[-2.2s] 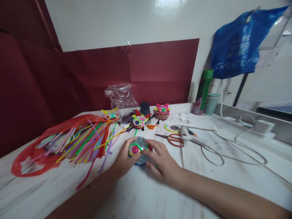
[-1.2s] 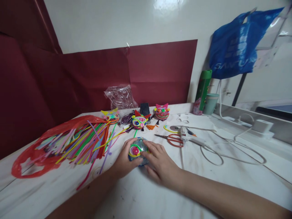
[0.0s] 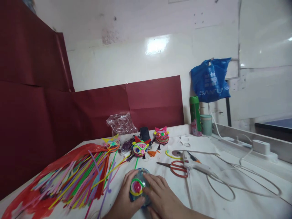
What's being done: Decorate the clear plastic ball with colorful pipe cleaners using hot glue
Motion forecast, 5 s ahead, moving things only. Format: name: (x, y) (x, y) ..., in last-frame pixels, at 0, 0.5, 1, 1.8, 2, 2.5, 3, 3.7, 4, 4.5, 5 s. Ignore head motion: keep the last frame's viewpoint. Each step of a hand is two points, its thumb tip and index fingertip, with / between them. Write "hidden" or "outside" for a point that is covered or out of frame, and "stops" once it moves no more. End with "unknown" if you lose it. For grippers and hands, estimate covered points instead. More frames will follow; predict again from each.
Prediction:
left hand: (142, 197)/(139, 171) (141, 199)/(140, 172) (142, 200)/(140, 172) (143, 205)/(141, 172) (143, 204)/(140, 172) stops
right hand: (148, 208)/(142, 190) (154, 204)/(143, 190) (156, 205)/(143, 191) stops

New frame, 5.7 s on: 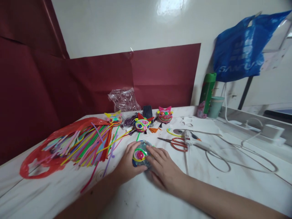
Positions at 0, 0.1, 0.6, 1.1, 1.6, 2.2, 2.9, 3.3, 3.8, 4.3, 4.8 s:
clear plastic ball with decorated eyes: (141, 155) (141, 154) (143, 152) (140, 150) (146, 155) (143, 148) (139, 147) (134, 144) (135, 146) (139, 149) (144, 153)
small green gem: hidden hidden (160, 169) (160, 169) (160, 169) (160, 169) (160, 169) (160, 167) (159, 155) (158, 146) (158, 138)
left hand: (142, 164)/(140, 143) (143, 164)/(140, 142) (144, 161)/(139, 141) (140, 154)/(134, 139) (142, 163)/(139, 142) (137, 149)/(140, 140) (133, 143)/(135, 139) (128, 140)/(130, 135) (131, 142)/(131, 136) (140, 155)/(133, 139) (144, 162)/(136, 140)
right hand: (152, 169)/(145, 158) (152, 169)/(145, 158) (157, 157)/(153, 151) (157, 151)/(156, 147) (151, 169)/(150, 143) (153, 154)/(152, 140) (159, 151)/(155, 148) (163, 164)/(160, 166) (162, 150)/(157, 149) (158, 148)/(156, 141) (153, 161)/(150, 145)

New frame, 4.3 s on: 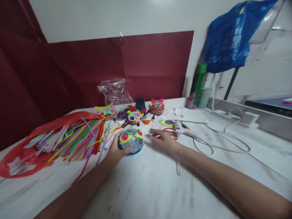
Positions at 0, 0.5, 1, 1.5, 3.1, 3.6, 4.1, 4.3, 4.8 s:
clear plastic ball with decorated eyes: (131, 142) (136, 145) (137, 144) (132, 143) hidden (130, 142) (130, 142) (130, 142) (132, 143)
white hot glue gun: (184, 132) (184, 132) (184, 132) hidden (188, 110) (187, 96) (195, 115) (187, 120) (187, 120)
small green gem: (150, 138) (150, 131) stops
short curved yellow pipe cleaner: (163, 125) (163, 125) (163, 125) (163, 125) (163, 125) (163, 125) (163, 125) (175, 119) (160, 107)
left hand: (132, 147)/(125, 132) (136, 154)/(128, 133) (137, 153)/(129, 132) (133, 148)/(126, 132) unknown
right hand: (150, 139)/(148, 133) (145, 152)/(142, 137) (145, 150)/(141, 137) (172, 123)/(170, 120) (187, 118)/(184, 118) (189, 107)/(188, 104) (197, 121)/(196, 119) (184, 119)/(180, 118) (166, 109)/(164, 111)

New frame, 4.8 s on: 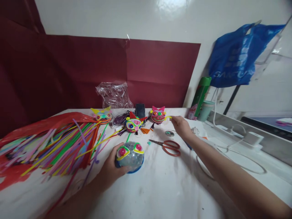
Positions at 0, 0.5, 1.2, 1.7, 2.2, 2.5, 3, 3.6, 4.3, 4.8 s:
clear plastic ball with decorated eyes: (130, 157) (137, 166) (133, 162) stops
short curved yellow pipe cleaner: (164, 118) (108, 148) stops
left hand: (129, 166)/(123, 145) (133, 188)/(133, 152) (132, 175)/(127, 148) stops
right hand: (169, 120)/(166, 121) (119, 129)/(116, 127) (150, 139)/(152, 146) (140, 173)/(139, 147) (140, 174)/(138, 148) (141, 173)/(138, 148) stops

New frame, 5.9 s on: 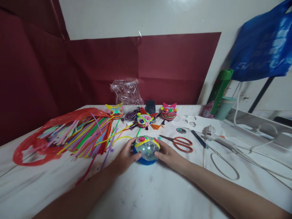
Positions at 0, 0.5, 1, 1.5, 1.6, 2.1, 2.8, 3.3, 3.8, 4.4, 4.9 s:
left hand: (141, 153)/(139, 139) (142, 158)/(139, 139) (142, 158)/(138, 139) (143, 159)/(139, 140) (142, 158)/(139, 140) (142, 157)/(140, 140) (139, 151)/(134, 137) (97, 131)/(98, 131) unknown
right hand: (156, 153)/(149, 141) (153, 156)/(150, 141) (153, 157)/(150, 141) (153, 156)/(151, 142) (153, 157)/(151, 142) (153, 156)/(150, 141) (150, 160)/(150, 138) (150, 158)/(151, 138) stops

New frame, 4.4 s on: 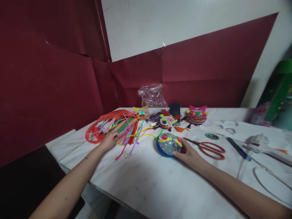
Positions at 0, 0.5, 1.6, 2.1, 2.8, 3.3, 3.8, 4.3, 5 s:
clear plastic ball with decorated eyes: (168, 145) (169, 143) (169, 144) (169, 144) (168, 144) (166, 144) (168, 142) (172, 140) (172, 141)
red pipe cleaner: hidden hidden (128, 131) (127, 125) (117, 94) (206, 163) (206, 152) stops
left hand: (119, 138)/(120, 138) (129, 139)/(129, 142) (123, 134)/(119, 137) (111, 120)/(108, 121) (115, 117)/(112, 120) (159, 156)/(157, 162) (168, 151)/(166, 130) (176, 149)/(170, 130) (172, 143)/(170, 132)
right hand: (173, 151)/(175, 138) (172, 150)/(174, 136) (172, 150)/(175, 137) (172, 150)/(174, 137) (172, 149)/(175, 136) (171, 160)/(165, 158) (179, 141)/(178, 143) (181, 143)/(180, 146) (179, 143)/(179, 145)

